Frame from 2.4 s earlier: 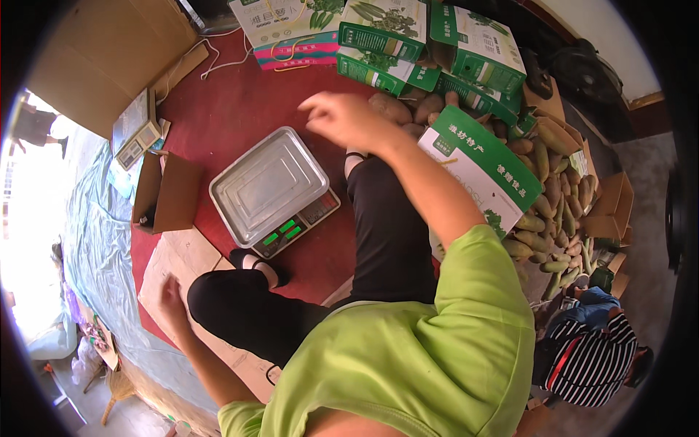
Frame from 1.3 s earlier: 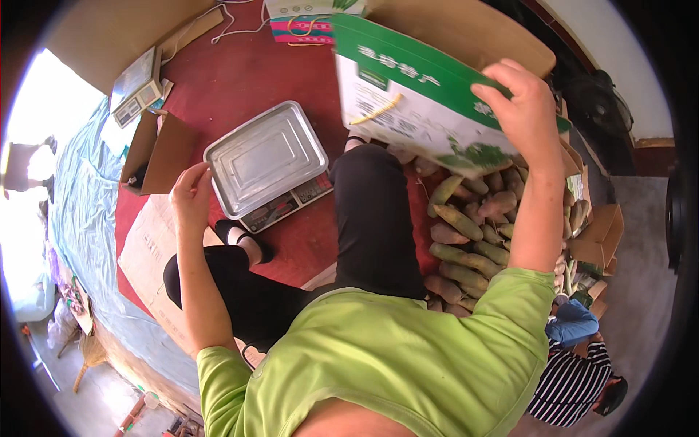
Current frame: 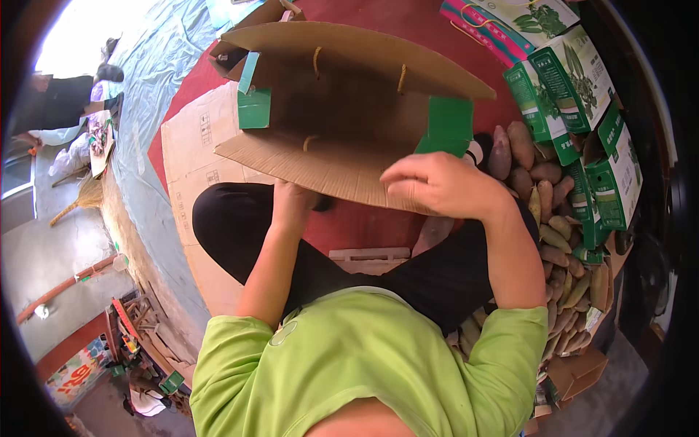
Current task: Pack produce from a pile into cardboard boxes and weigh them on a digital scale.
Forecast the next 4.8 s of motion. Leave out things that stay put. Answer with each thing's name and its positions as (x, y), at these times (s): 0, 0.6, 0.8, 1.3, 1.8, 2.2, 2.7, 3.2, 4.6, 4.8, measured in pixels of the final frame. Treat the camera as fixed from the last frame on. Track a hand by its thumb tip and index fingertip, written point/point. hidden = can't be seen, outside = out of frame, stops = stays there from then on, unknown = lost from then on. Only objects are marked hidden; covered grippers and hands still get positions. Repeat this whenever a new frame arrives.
green and white cardboard box with yellow rope handles: (349, 115) (350, 113) (354, 115) (353, 114) (355, 118) (374, 111) (380, 108) (381, 105) (354, 114) (353, 114)
left hand: (313, 168)/(312, 160) (380, 196)/(382, 195) (388, 201)/(394, 206) (377, 193)/(380, 189) (383, 181)/(381, 167) (378, 174)/(377, 174) (389, 166)/(383, 168) (388, 162)/(384, 164) (324, 164)/(322, 157) (326, 164)/(326, 159)
right hand: (397, 193)/(390, 178) (400, 170)/(386, 162) (399, 167)/(384, 159) (399, 163)/(379, 150) (399, 165)/(383, 155) (402, 151)/(383, 143) (407, 142)/(390, 135) (402, 154)/(387, 149) (380, 122)/(379, 130) (384, 120)/(382, 126)

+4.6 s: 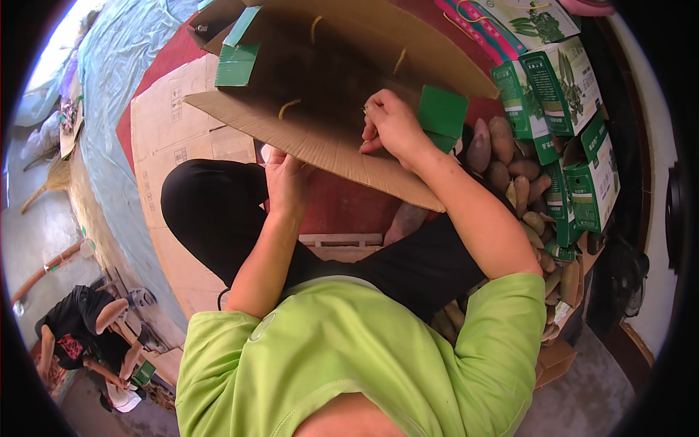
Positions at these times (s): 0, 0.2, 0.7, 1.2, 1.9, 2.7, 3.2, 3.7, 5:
green and white cardboard box with yellow rope handles: (339, 93) (338, 93) (337, 90) (345, 87) (393, 72) (368, 73) (366, 71) (372, 66) (369, 57)
curved green radish: hidden hidden hidden hidden hidden (546, 295) (546, 295) (504, 252) (599, 229)
left hand: (303, 143)/(301, 136) (305, 144)/(305, 139) (309, 143)/(306, 134) (258, 143)/(224, 103) (294, 83)/(291, 80) (256, 78)/(252, 68) (257, 75)/(253, 64) (250, 79)/(245, 72) (277, 90)/(270, 85)
right hand: (367, 103)/(365, 111) (371, 101)/(368, 108) (368, 101)/(367, 106) (360, 107)/(363, 94) (488, 64)/(473, 74) (487, 64)/(480, 62) (503, 218)/(499, 216) (494, 231)/(508, 235) (614, 220)/(608, 202)

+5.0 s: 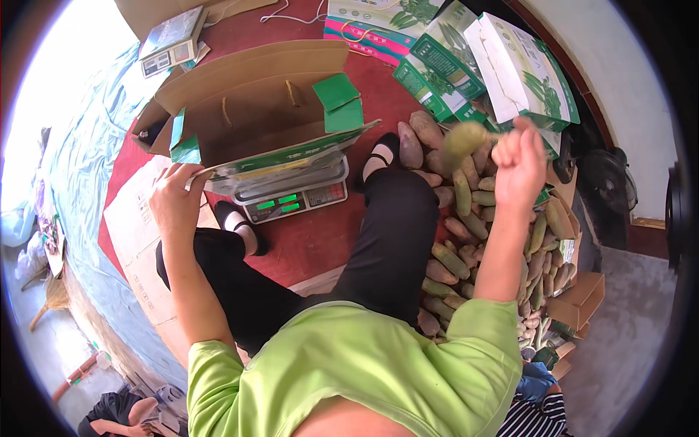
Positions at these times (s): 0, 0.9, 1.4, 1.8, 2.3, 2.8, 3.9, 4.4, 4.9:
green and white cardboard box with yellow rope handles: (260, 120) (270, 128) (271, 126) (275, 127) (269, 121) (266, 123) (268, 124) (273, 119) (272, 117)
green and white cardboard gift box: (522, 71) (522, 71) (522, 71) (522, 71) (522, 71) (522, 71) (522, 71) (534, 79) (525, 57)
long green radish: (494, 244) (494, 244) (494, 244) (494, 244) (468, 222) (452, 192) (267, 134) hidden hidden
left hand: (206, 172)/(200, 169) (193, 175)/(190, 171) (187, 172)/(183, 167) (182, 171)/(179, 167) (187, 172)/(184, 167) (202, 175)/(197, 170) (194, 178)/(191, 175) (197, 174)/(196, 170) (189, 176)/(187, 170)
right hand: (531, 130)/(515, 120) (323, 89)/(314, 86) (464, 229)/(465, 228) (457, 264)/(470, 260) (459, 241)/(469, 242) (466, 194)/(475, 187) (371, 57)/(375, 43) (524, 118)/(542, 128) (452, 56)/(463, 49)

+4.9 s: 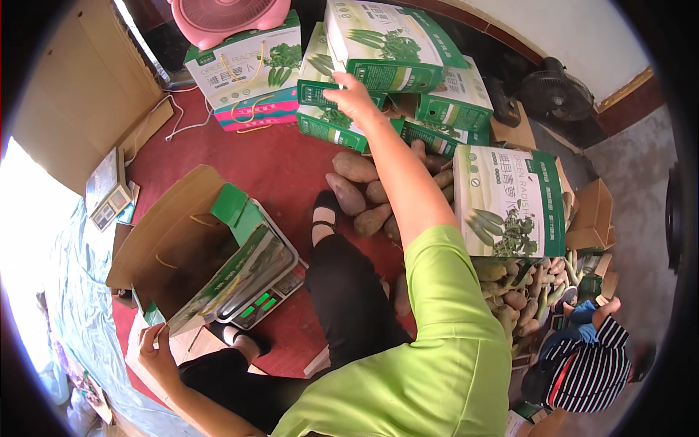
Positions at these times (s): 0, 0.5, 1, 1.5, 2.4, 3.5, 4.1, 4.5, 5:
green and white cardboard box with yellow rope handles: (199, 253) (210, 261) (210, 258) (201, 260) (196, 271) (194, 266) (204, 257) (206, 253) (199, 262)
green and white cardboard gift box: (391, 46) (392, 65) stops
green and white cardboard gift box: (509, 202) (516, 211) (515, 208) (506, 203) (499, 202) (397, 26) hidden hidden hidden
right hand: (324, 95)/(335, 77) (446, 201)/(445, 192) (528, 255)/(537, 254) (532, 245)/(542, 247) (540, 236)/(541, 237) (469, 48)/(471, 46) (428, 222)/(426, 216) (425, 286)/(425, 278) (441, 295)/(437, 288)

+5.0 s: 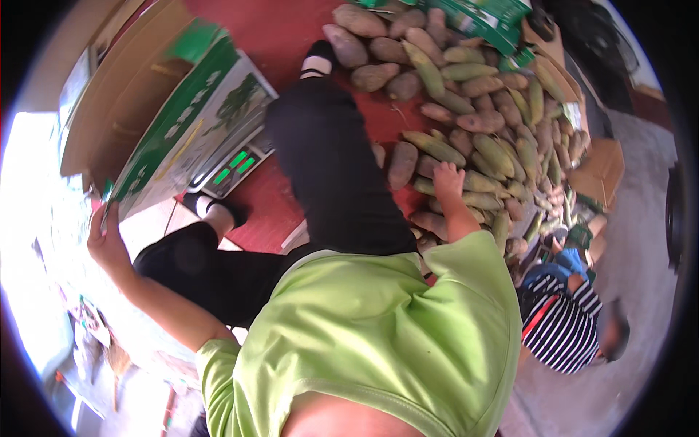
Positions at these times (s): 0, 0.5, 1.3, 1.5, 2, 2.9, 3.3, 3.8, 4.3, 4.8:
green and white cardboard box with yellow rope handles: (164, 115) (164, 130) (155, 134) (158, 133) (170, 123) (165, 139) (154, 147) (162, 137) (164, 133) (175, 124)
pale green radish: (472, 181) (454, 151) (119, 79) (134, 109) hidden hidden hidden hidden hidden hidden
long green radish: (434, 147) (434, 147) (434, 147) (434, 147) (434, 147) (429, 131) (415, 81) (198, 34) hidden hidden
left hand: (111, 205)/(109, 202) (119, 200)/(114, 197) (120, 202)/(117, 199) (119, 205)/(115, 201) (114, 205)/(111, 199) (103, 193)/(108, 190) (103, 191)/(108, 191) (106, 190)/(110, 189) (101, 197)/(108, 193) (93, 197)/(103, 191)
right hand: (442, 178)/(439, 170) (449, 148)/(459, 134) unknown

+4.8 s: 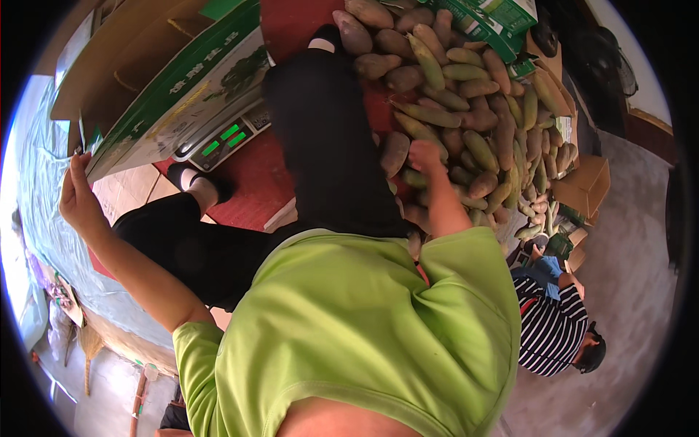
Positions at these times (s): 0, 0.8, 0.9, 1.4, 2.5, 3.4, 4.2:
green and white cardboard box with yellow rope handles: (169, 87) (175, 86) (165, 98) (159, 92) (150, 101) (167, 87) (164, 94)
stubby brownish radish: (394, 154) (397, 144) (393, 140) (400, 85) (186, 63) (193, 44) (193, 44)
left hand: (75, 158)/(85, 154) (76, 162)/(84, 157) (76, 164)/(85, 161) (82, 158)/(92, 161) (102, 173)/(97, 169) (78, 169)/(88, 165) (80, 163)/(91, 165)
right hand: (408, 147)/(407, 144) (377, 156)/(397, 156) (376, 153)/(397, 151) (394, 101)/(406, 94) (164, 36)/(158, 16) (438, 154)/(446, 149) (418, 161)/(433, 145)

